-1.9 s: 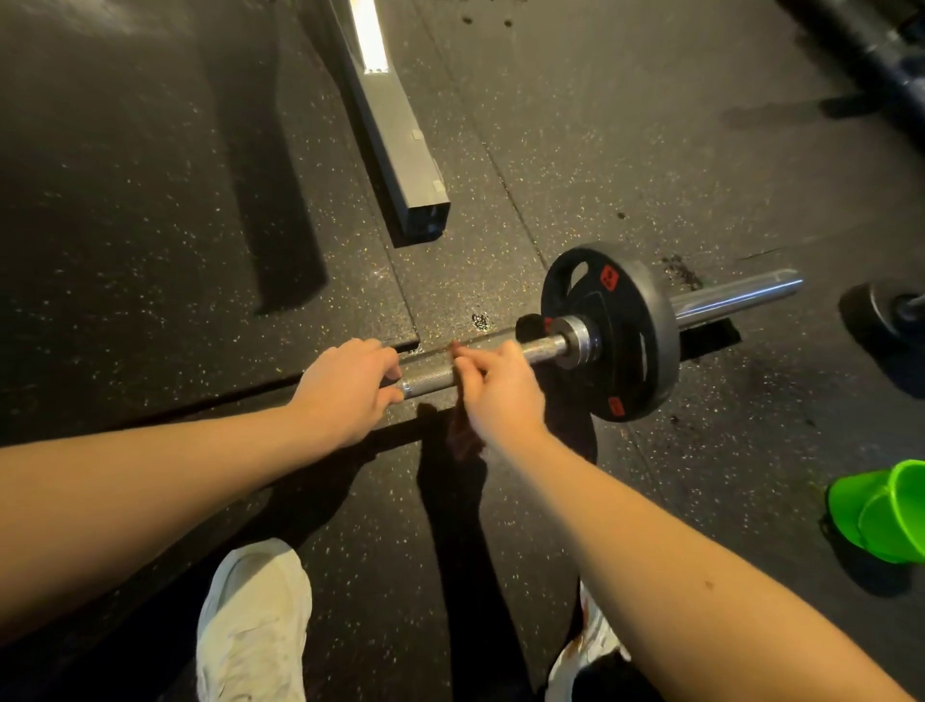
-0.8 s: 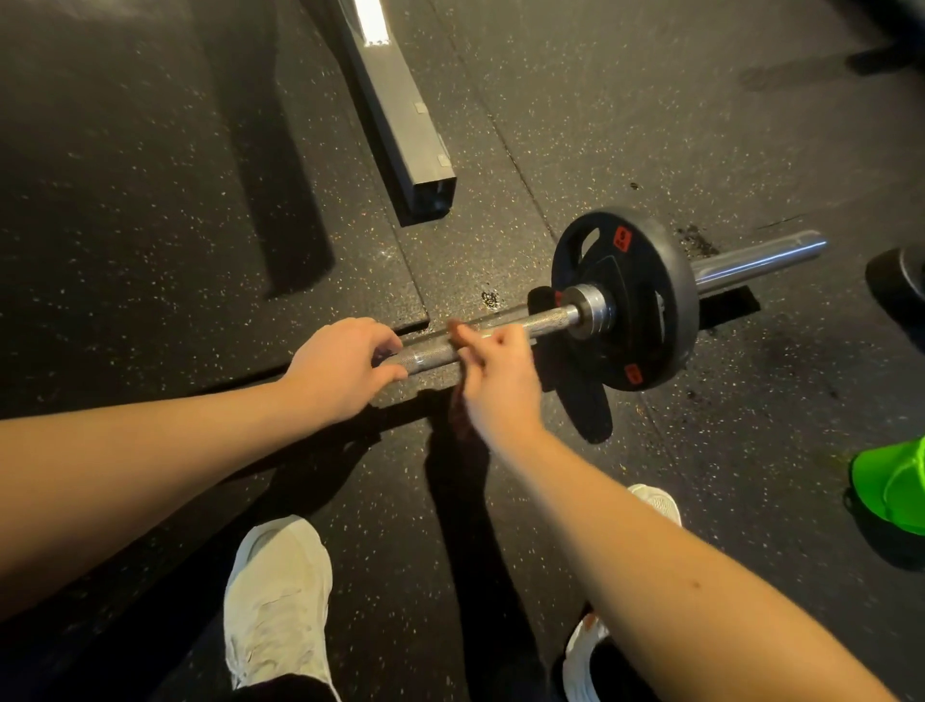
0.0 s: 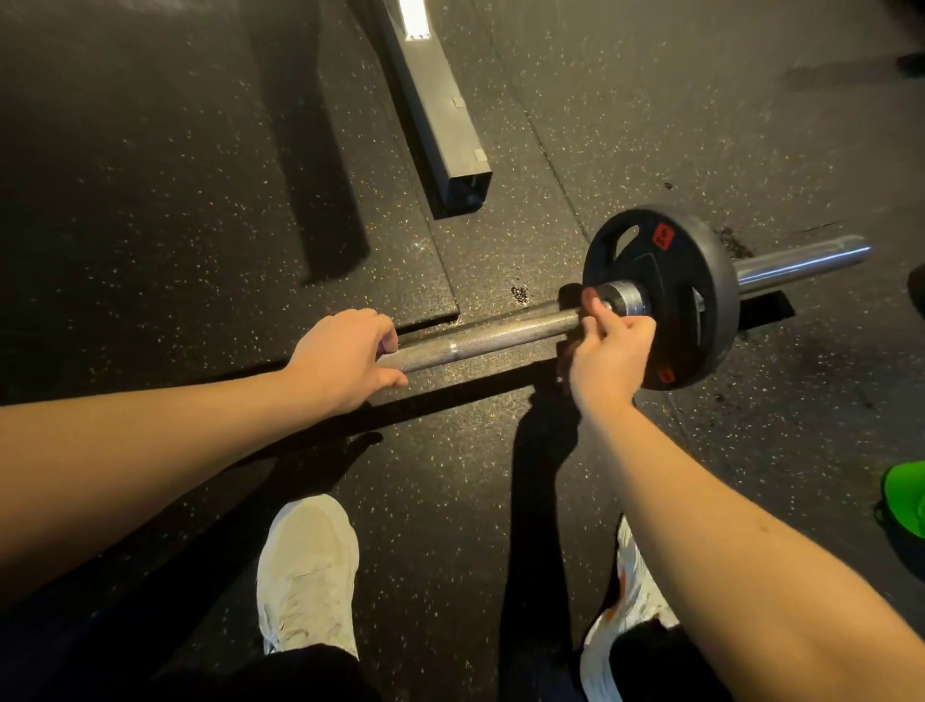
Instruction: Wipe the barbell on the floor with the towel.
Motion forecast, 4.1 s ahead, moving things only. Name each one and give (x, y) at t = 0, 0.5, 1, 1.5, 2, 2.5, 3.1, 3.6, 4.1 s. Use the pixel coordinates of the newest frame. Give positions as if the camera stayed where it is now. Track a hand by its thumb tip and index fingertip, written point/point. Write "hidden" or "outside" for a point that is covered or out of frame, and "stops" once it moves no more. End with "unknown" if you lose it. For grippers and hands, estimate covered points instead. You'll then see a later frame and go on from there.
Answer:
brown towel: (581, 326) (540, 340) (449, 373) (563, 321) (564, 333) (479, 353) (473, 384) (566, 348) (509, 372)
left hand: (410, 379)/(395, 351) (437, 383)/(420, 342) (439, 375)/(419, 342) (446, 366)/(427, 336) (444, 363)/(427, 335) (440, 359)/(423, 353) (453, 372)/(428, 335) (442, 369)/(420, 344) (442, 364)/(421, 349)
right hand: (585, 320)/(589, 309) (553, 329)/(554, 301) (460, 365)/(462, 325) (558, 333)/(577, 304) (573, 323)/(592, 297) (492, 348)/(492, 325) (508, 352)/(507, 323) (592, 321)/(608, 297) (546, 340)/(543, 311)

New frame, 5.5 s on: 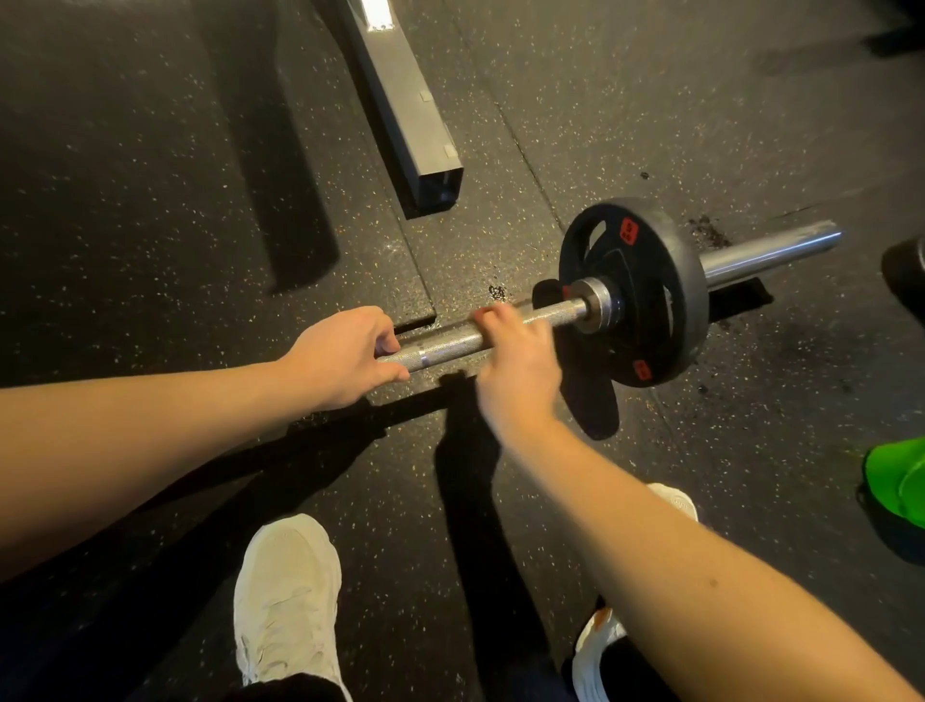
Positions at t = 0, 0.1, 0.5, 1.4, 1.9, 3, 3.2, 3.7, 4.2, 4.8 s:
brown towel: (483, 318) (418, 374) (558, 293) (517, 347) (444, 359) (440, 361) (455, 348) (482, 338) (540, 320) (503, 350)
right hand: (488, 358)/(470, 317) (440, 378)/(420, 335) (581, 305)/(571, 282) (536, 349)/(529, 298) (456, 393)/(448, 331) (445, 408)/(442, 332) (480, 376)/(466, 316) (485, 376)/(489, 320) (546, 351)/(549, 301) (511, 348)/(510, 310)

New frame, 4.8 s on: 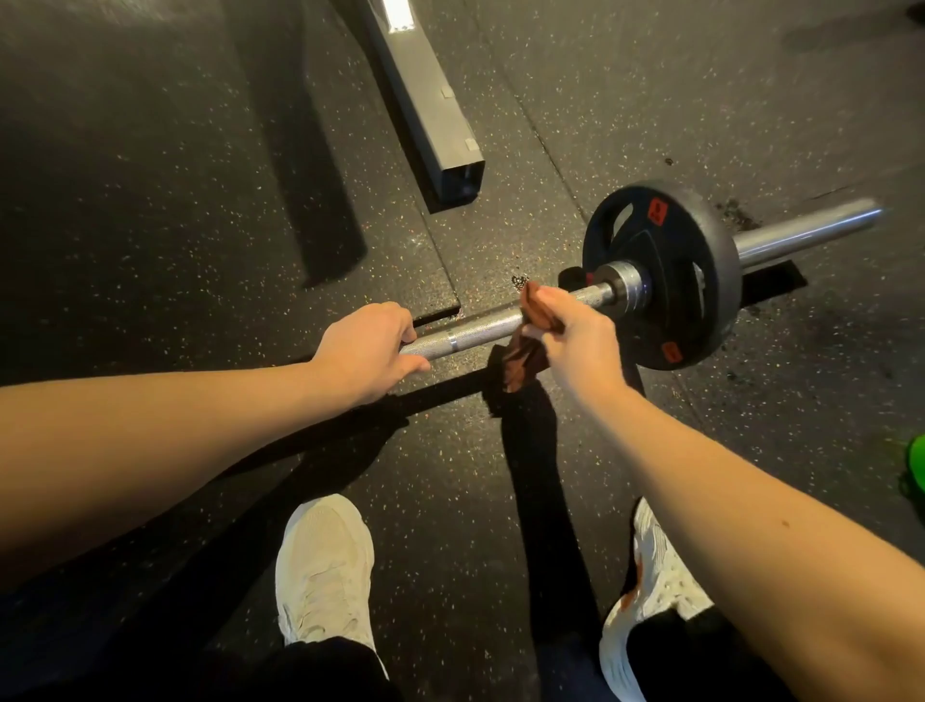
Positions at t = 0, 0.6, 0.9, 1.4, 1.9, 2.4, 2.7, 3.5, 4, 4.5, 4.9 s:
brown towel: (528, 336) (516, 342) (555, 323) (548, 309) (578, 303) (465, 350) (561, 323) (474, 348) (456, 353) (427, 395) (365, 451)
left hand: (433, 359)/(412, 339) (437, 371)/(413, 339) (433, 363)/(408, 343) (426, 362)/(407, 352) (432, 360)/(410, 346) (437, 368)/(412, 338) (434, 361)/(415, 343) (426, 354)/(414, 352) (423, 357)/(413, 348) (286, 379)/(292, 362) (145, 417)/(157, 392)
right hand: (535, 334)/(533, 296) (539, 345)/(528, 300) (563, 329)/(563, 287) (541, 336)/(542, 290) (591, 329)/(584, 284) (494, 365)/(479, 316) (573, 329)/(575, 283) (494, 359)/(476, 314) (479, 364)/(474, 313) (438, 392)/(427, 351) (372, 429)/(365, 386)

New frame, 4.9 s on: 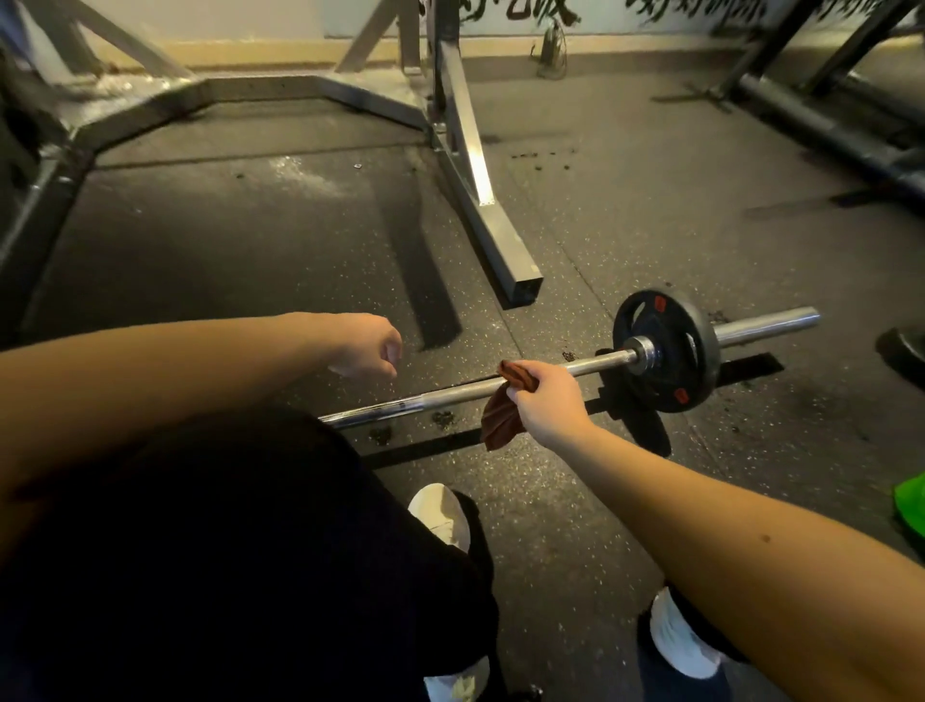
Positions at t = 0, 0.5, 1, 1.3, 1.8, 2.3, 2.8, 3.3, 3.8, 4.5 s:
brown towel: (506, 405) (462, 409) (451, 397) (485, 388) (493, 390) (495, 389) (485, 386) (534, 383) (492, 396) (477, 392)
left hand: (395, 375)/(393, 368) (352, 377)/(351, 371) (405, 414)/(404, 403) (419, 413)/(410, 404) (416, 406)/(408, 398) (413, 402)/(410, 404) (414, 400)/(414, 403) (415, 409)/(412, 397) (414, 419)/(413, 401) (405, 419)/(403, 394)
right hand: (513, 389)/(507, 369) (467, 391)/(456, 377) (450, 402)/(455, 375) (478, 402)/(487, 372) (501, 404)/(503, 368) (496, 397)/(504, 364) (499, 414)/(494, 372) (539, 403)/(532, 362) (501, 419)/(492, 372) (476, 413)/(476, 375)

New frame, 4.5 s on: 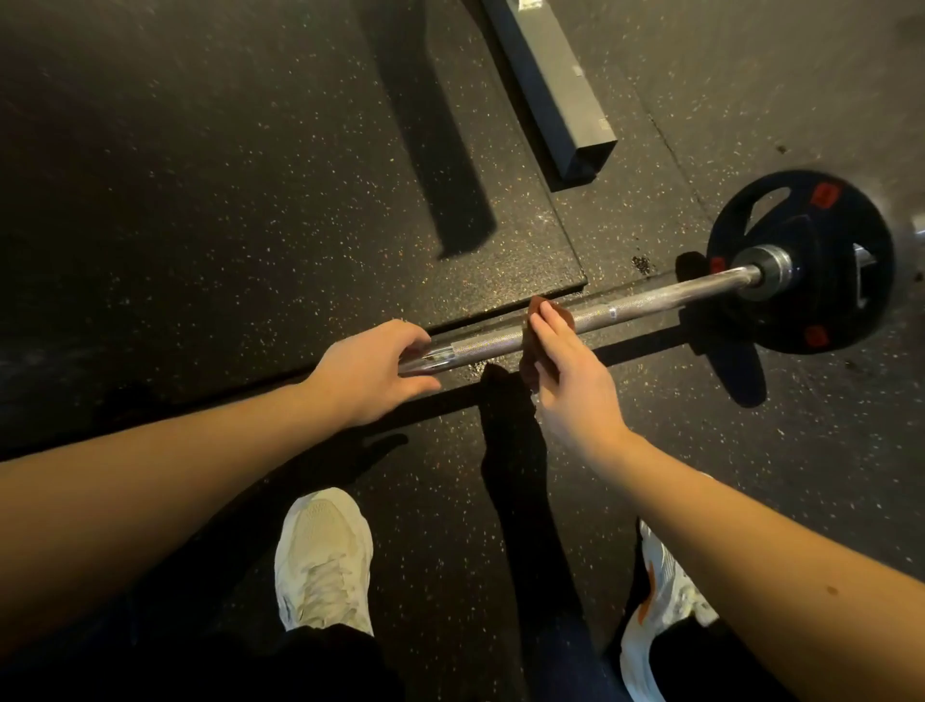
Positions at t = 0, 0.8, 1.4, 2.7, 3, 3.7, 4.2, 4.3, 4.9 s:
brown towel: (536, 340) (529, 346) (564, 324) (492, 374) (547, 354) (563, 322) (540, 351) (542, 350) (467, 384)
left hand: (433, 384)/(426, 341) (384, 386)/(380, 371) (386, 380)/(382, 371) (430, 375)/(417, 357) (432, 371)/(414, 351) stops
right hand: (535, 372)/(535, 315) (540, 357)/(549, 302) (570, 368)/(572, 304) (498, 405)/(502, 325) (559, 360)/(566, 295) (560, 354)/(568, 299) (538, 337)/(536, 305) (539, 326)/(542, 302) (471, 362)/(467, 338)

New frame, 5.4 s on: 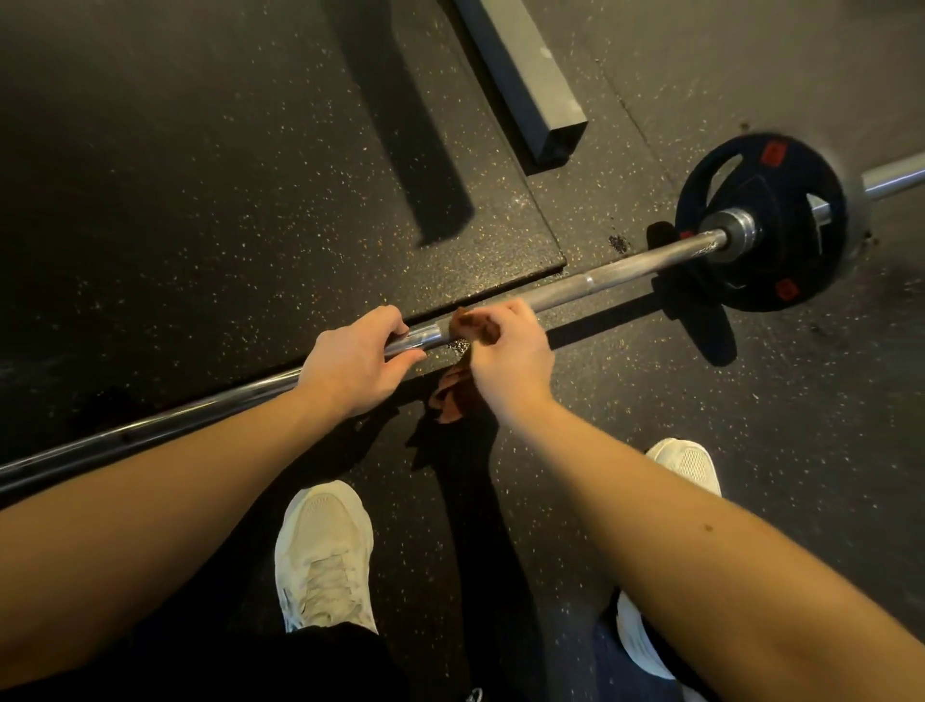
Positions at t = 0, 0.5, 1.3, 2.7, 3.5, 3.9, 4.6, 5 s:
brown towel: (461, 362) (523, 334) (461, 363) (534, 337) (505, 319) (521, 301) (528, 321) (521, 317)
right hand: (493, 326)/(485, 315) (528, 307)/(533, 312) (461, 317)/(463, 326) (551, 287)/(558, 285) (516, 309)/(515, 295) (521, 317)/(521, 307) (537, 322)/(539, 291) (530, 330)/(528, 296)

